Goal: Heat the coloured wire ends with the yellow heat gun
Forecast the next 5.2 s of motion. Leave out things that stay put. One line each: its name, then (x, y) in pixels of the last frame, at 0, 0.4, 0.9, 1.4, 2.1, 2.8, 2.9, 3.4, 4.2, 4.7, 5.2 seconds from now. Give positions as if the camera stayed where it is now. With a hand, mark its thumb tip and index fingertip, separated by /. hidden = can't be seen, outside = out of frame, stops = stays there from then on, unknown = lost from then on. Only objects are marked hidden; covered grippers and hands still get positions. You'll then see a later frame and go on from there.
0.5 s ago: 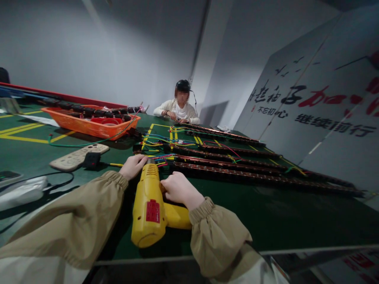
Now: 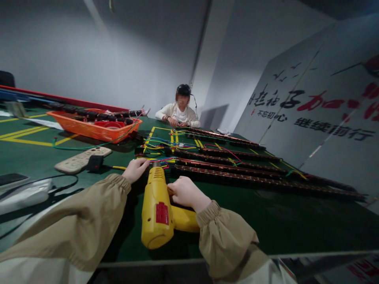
yellow heat gun: (157, 207) (167, 207) (168, 206) (167, 206) (163, 211) (159, 208) (164, 207) (171, 207) (152, 209) (170, 206) (168, 207)
right hand: (168, 198)/(174, 191) (177, 196)/(182, 191) (175, 195)/(181, 189) (175, 195)/(181, 189) (171, 197)/(176, 191) (168, 197)/(174, 191) (172, 196)/(178, 191) (176, 195)/(184, 191) (163, 197)/(169, 191) (177, 195)/(183, 190) (175, 196)/(182, 190)

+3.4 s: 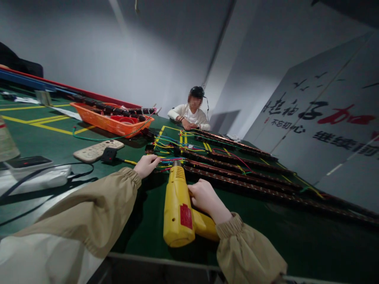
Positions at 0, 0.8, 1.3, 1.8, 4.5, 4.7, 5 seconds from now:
yellow heat gun: (179, 207) (161, 207) (178, 207) (176, 207) hidden (177, 207) (180, 213)
left hand: (161, 158)/(156, 166) (161, 158)/(159, 163) (161, 158)/(157, 166) (161, 158)/(156, 166) (164, 171)/(166, 163) (172, 160)/(173, 155) (186, 161)/(180, 158)
right hand: (185, 197)/(193, 194) (172, 197)/(178, 191) (186, 197)/(192, 193) (184, 197)/(190, 192) unknown

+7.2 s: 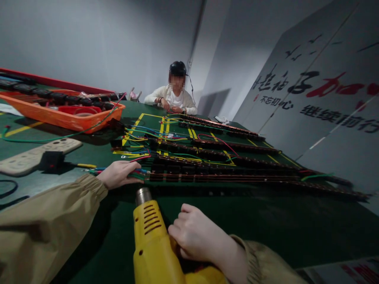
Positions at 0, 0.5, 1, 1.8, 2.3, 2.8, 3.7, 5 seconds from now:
yellow heat gun: (156, 254) (149, 263) (150, 261) (167, 246) (155, 246) (156, 239) (148, 237) (129, 238)
long black and copper strip with coloured wires: (218, 177) (213, 191) (224, 183) (220, 186) (217, 185) (214, 183) (216, 185) (218, 185)
left hand: (142, 180)/(139, 170) (126, 192)/(123, 183) (157, 175)/(151, 170) (121, 179)/(114, 177) unknown
right hand: (176, 244)/(177, 236) (171, 256)/(173, 247) (174, 255)/(174, 245) (185, 237)/(183, 236) (170, 236)/(171, 236) (169, 224)/(171, 222) (162, 216)/(161, 216) (146, 220)/(147, 215)

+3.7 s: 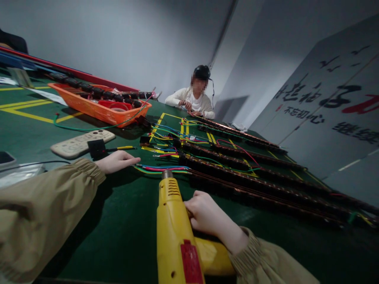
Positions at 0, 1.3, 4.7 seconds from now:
yellow heat gun: (176, 235) (160, 233) (168, 227)
right hand: (190, 217)/(188, 217) (176, 218)/(175, 213) (186, 214)/(187, 213)

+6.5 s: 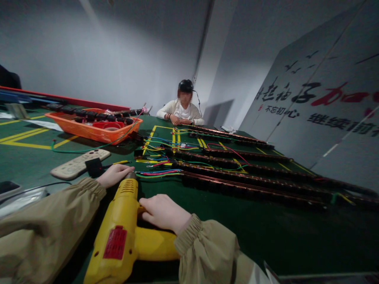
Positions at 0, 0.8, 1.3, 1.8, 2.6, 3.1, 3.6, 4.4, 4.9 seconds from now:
yellow heat gun: (118, 231) (171, 227) (178, 226) (150, 230) (123, 229) (152, 230) (176, 224) (122, 232) (142, 233)
left hand: (136, 169)/(133, 176) (135, 170)/(126, 178) (135, 169)/(128, 177) (135, 165)/(127, 173) (134, 166)/(131, 174) (134, 168)/(130, 175) (134, 170)/(126, 179) (135, 167)/(131, 175) (134, 168)/(124, 177)
right hand: (142, 215)/(144, 209) (187, 212)/(188, 214) (191, 211)/(193, 214) (167, 212)/(168, 210) (145, 215)/(149, 208) (168, 215)/(173, 211) (188, 211)/(192, 212) (145, 213)/(151, 209) (159, 215)/(164, 212)

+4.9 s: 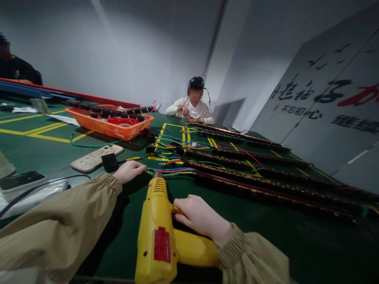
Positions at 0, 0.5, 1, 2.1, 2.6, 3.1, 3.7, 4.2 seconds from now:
yellow heat gun: (158, 232) (193, 228) (173, 232) (146, 226) (188, 226) (189, 226) (140, 227) (141, 226)
left hand: (148, 166)/(139, 175) (146, 167)/(138, 175) (146, 166)/(139, 175) (149, 165)/(146, 170) stops
right hand: (175, 216)/(178, 213) (206, 212)/(207, 216) (189, 214)/(190, 216) (168, 211)/(171, 207) (203, 213)/(206, 214) (205, 211)/(205, 215) (164, 210)/(164, 205) (163, 210)/(168, 207)

